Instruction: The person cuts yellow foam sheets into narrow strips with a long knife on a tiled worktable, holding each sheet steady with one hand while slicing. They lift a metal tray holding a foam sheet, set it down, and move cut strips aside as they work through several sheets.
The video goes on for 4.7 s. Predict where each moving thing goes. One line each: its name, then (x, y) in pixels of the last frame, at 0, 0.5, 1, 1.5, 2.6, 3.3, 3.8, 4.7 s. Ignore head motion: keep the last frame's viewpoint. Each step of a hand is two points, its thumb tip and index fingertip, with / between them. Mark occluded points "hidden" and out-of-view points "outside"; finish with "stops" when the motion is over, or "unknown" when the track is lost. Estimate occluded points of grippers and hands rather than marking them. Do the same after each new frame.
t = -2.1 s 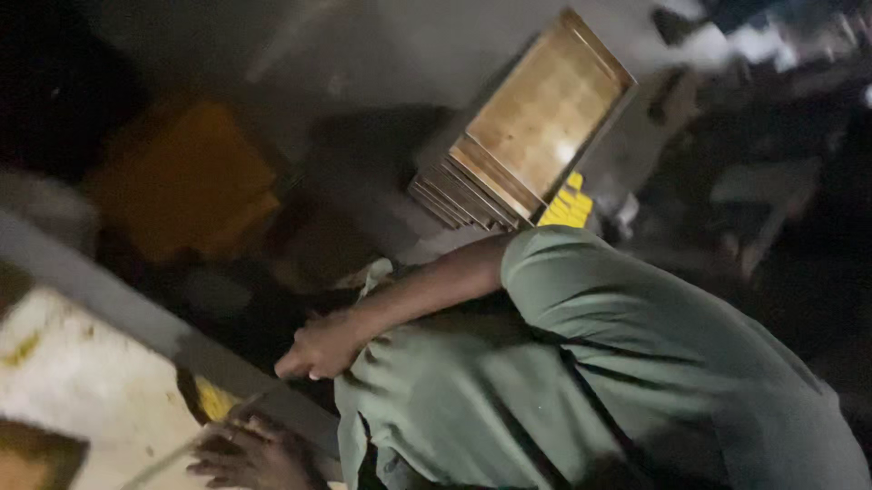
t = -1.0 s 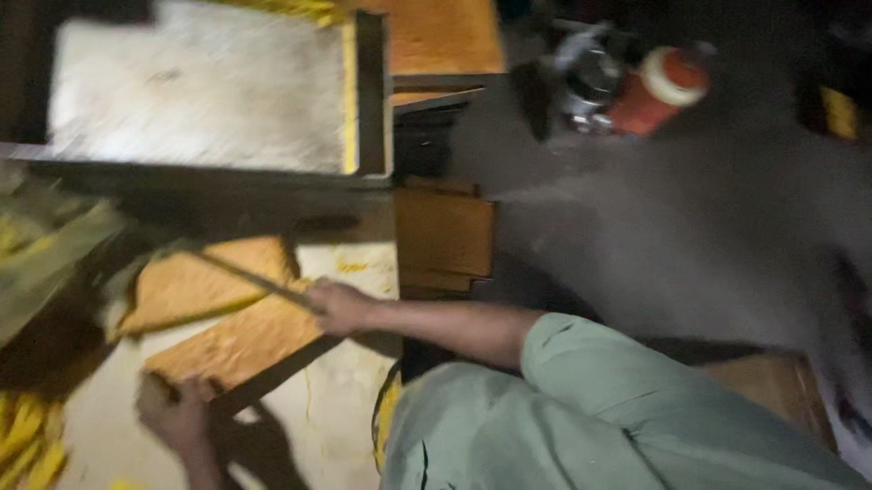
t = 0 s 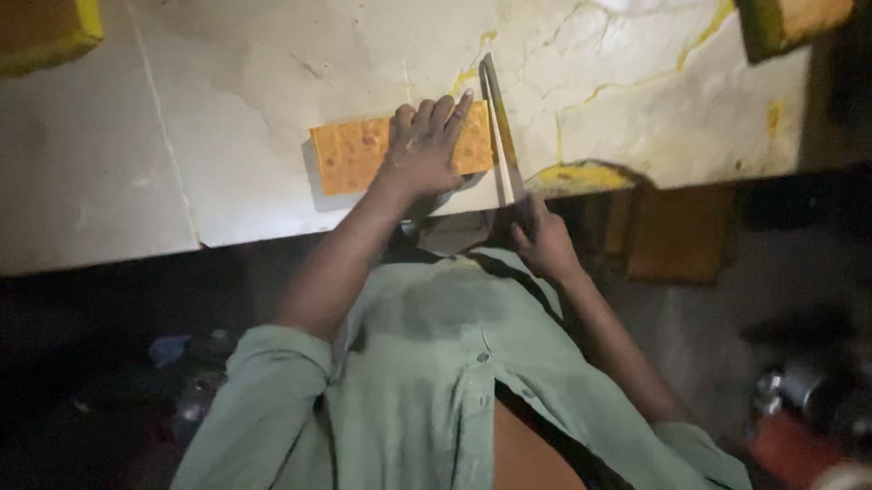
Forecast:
long knife: (505, 139) (460, 124) (461, 209) (499, 215) (439, 113) (432, 114) (449, 153) (406, 114)
orange-topped foam block: (402, 147) (365, 180) (360, 184) (355, 182) (360, 177) stops
left hand: (479, 177)/(466, 90) (449, 168)/(440, 118) (442, 175)/(431, 122) (433, 153)/(436, 117) (432, 160)/(418, 112) (426, 162)/(408, 117) (425, 167)/(406, 117) (411, 159)/(396, 113)
right hand: (516, 228)/(525, 198) (479, 214)/(485, 194) (469, 290)/(480, 258) (492, 290)/(505, 272) (457, 212)/(466, 178) (446, 214)/(459, 176) (469, 241)/(473, 206) (414, 216)/(432, 169)

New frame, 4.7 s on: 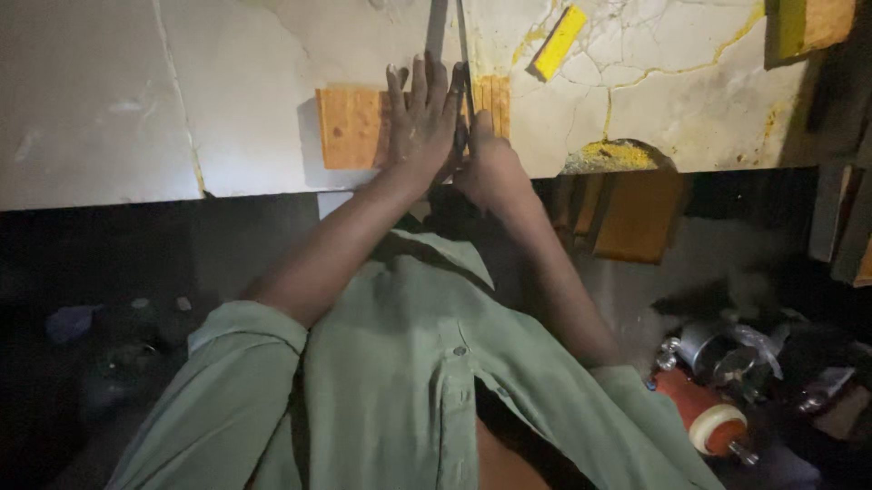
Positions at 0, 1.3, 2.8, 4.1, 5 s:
long knife: (466, 65) (458, 70) (440, 84) (426, 66) (442, 172)
left hand: (459, 116)/(455, 62) (448, 117)/(440, 61) (439, 118)/(424, 66) (422, 111)/(411, 58) (419, 119)/(404, 66)
right hand: (458, 177)/(483, 129) (455, 180)/(475, 140) (445, 199)/(463, 140) (435, 179)/(447, 126) (437, 272)/(456, 208)

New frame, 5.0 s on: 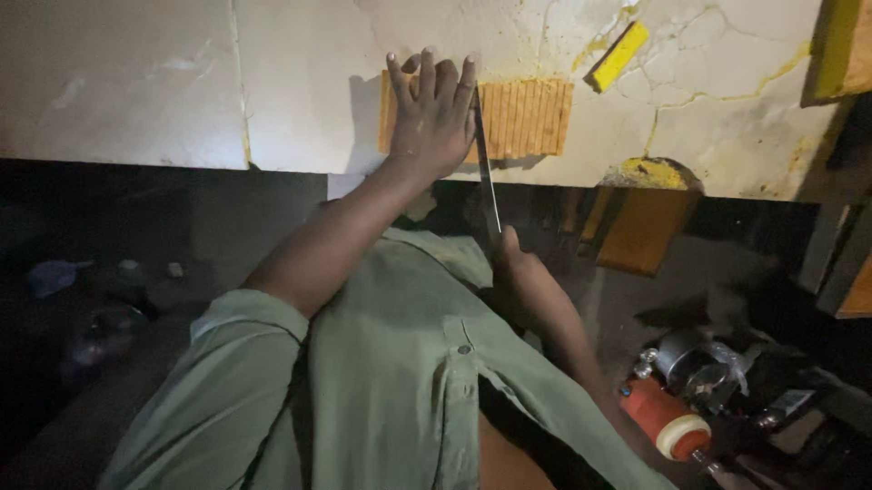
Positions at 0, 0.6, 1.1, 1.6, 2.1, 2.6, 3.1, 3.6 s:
long knife: (486, 170) (473, 134) (467, 54) (465, 99) (466, 160) (453, 76) (456, 70) (448, 134)
left hand: (470, 114)/(465, 59) (463, 110)/(460, 55) (453, 104)/(454, 52) (462, 108)/(453, 48) (449, 101)/(447, 47) (444, 101)/(442, 42) (441, 103)/(436, 44) (437, 113)/(430, 53)
right hand: (470, 268)/(495, 207) (456, 234)/(480, 175) (448, 163)/(470, 126) (463, 219)/(479, 167) (459, 270)/(476, 217) (442, 181)/(464, 131) (448, 184)/(468, 138) (445, 218)/(453, 188)

